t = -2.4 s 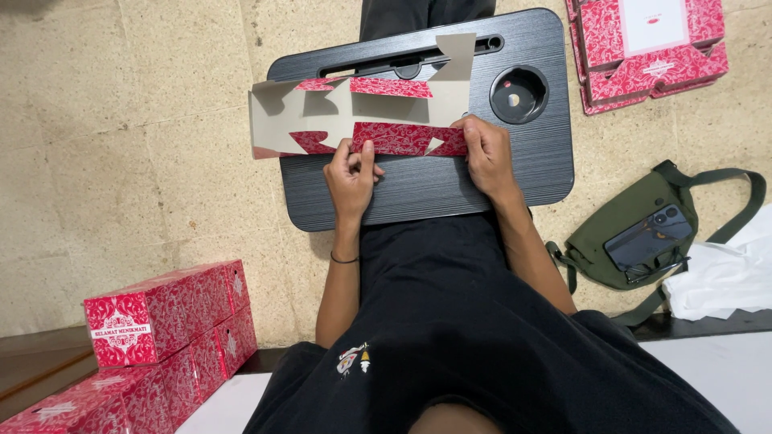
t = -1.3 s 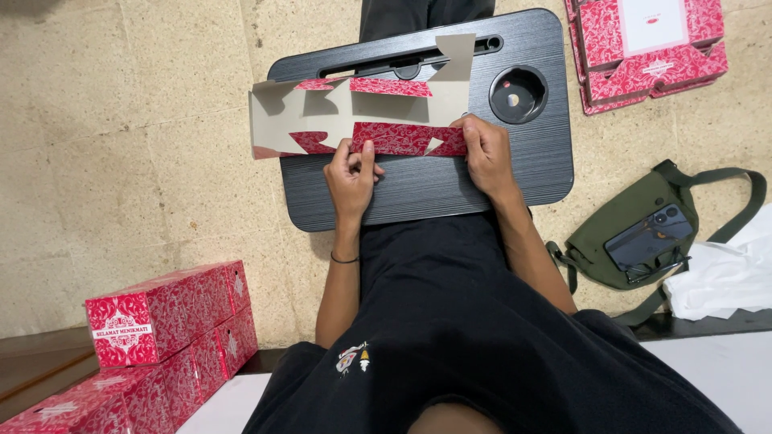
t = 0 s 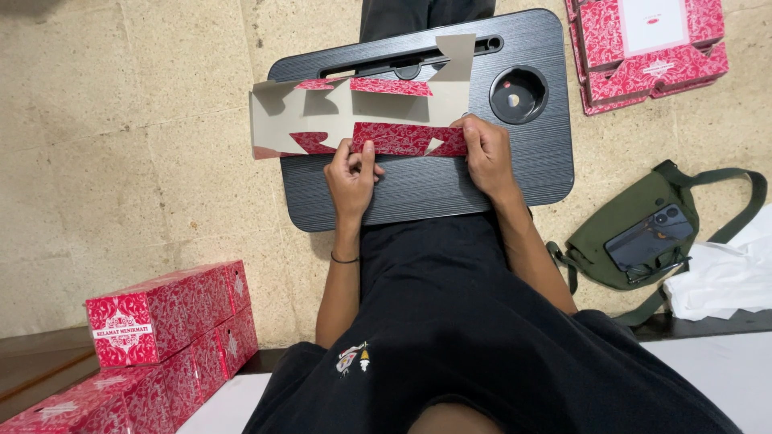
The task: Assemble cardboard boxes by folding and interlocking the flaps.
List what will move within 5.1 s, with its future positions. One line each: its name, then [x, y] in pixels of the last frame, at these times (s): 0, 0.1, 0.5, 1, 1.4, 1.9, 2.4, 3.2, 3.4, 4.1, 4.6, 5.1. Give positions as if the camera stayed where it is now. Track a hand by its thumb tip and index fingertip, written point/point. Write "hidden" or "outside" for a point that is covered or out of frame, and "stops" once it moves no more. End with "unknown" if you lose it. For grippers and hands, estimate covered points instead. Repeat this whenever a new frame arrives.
right hand: [467, 119]/[446, 134] [468, 119]/[447, 133] [467, 119]/[446, 133] [467, 118]/[446, 133] [467, 119]/[446, 133] [468, 118]/[445, 134] [468, 118]/[446, 133] [467, 120]/[445, 134] [467, 120]/[445, 134] [468, 120]/[446, 134] [469, 120]/[446, 134] [449, 147]/[448, 140]

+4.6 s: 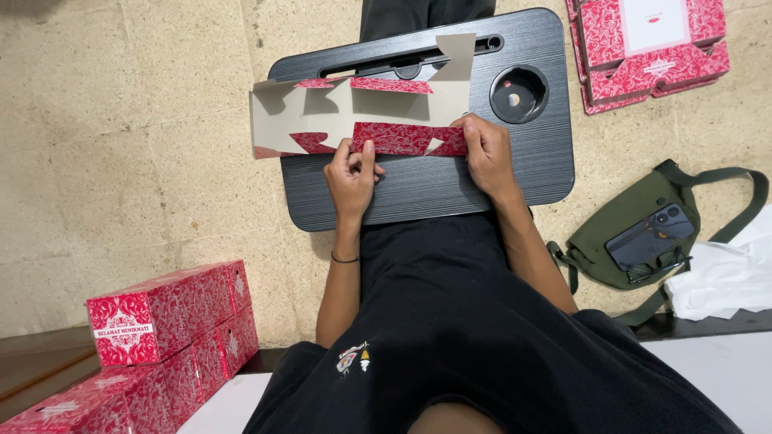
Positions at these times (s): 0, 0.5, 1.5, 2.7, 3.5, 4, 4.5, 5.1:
left hand: [370, 144]/[373, 152] [374, 147]/[373, 160] [375, 152]/[380, 174] [383, 160]/[391, 167] [388, 160]/[394, 168] [364, 156]/[368, 138] [330, 148]/[324, 149] [370, 153]/[368, 145]
right hand: [469, 118]/[446, 133] [449, 146]/[448, 139] [441, 139]/[444, 139] [435, 145]/[430, 151] [435, 142]/[442, 141] [448, 136]/[455, 139] [450, 138]/[464, 147] [447, 139]/[464, 149]

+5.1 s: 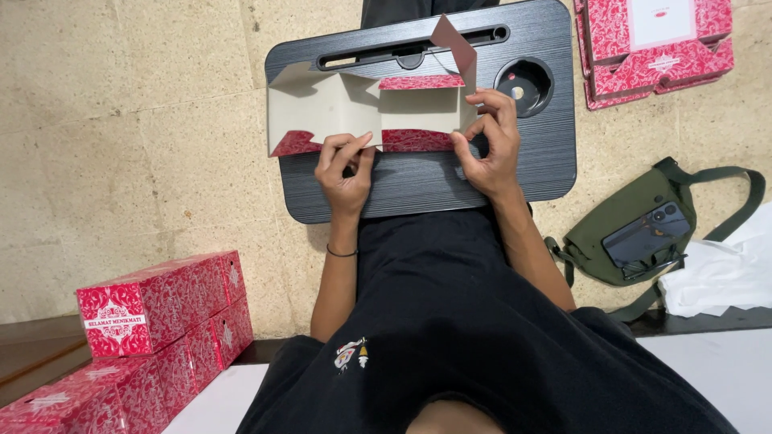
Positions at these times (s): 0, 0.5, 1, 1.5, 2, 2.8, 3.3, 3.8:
pink patterned cardboard box: [373, 111] [360, 108] [361, 105] [374, 105] [392, 101] [429, 91] [438, 92] [439, 94]
left hand: [371, 143]/[369, 135] [377, 143]/[371, 139] [397, 150]/[401, 144] [354, 167]/[361, 160] [375, 194]/[374, 188] [394, 161]/[381, 173] [395, 143]/[408, 135] [396, 143]/[408, 138]
right hand: [451, 130]/[468, 141] [431, 150]/[438, 147] [431, 149]/[439, 146] [482, 129]/[476, 112] [449, 133]/[446, 123] [439, 147]/[436, 145] [442, 145]/[444, 140] [449, 136]/[448, 135]

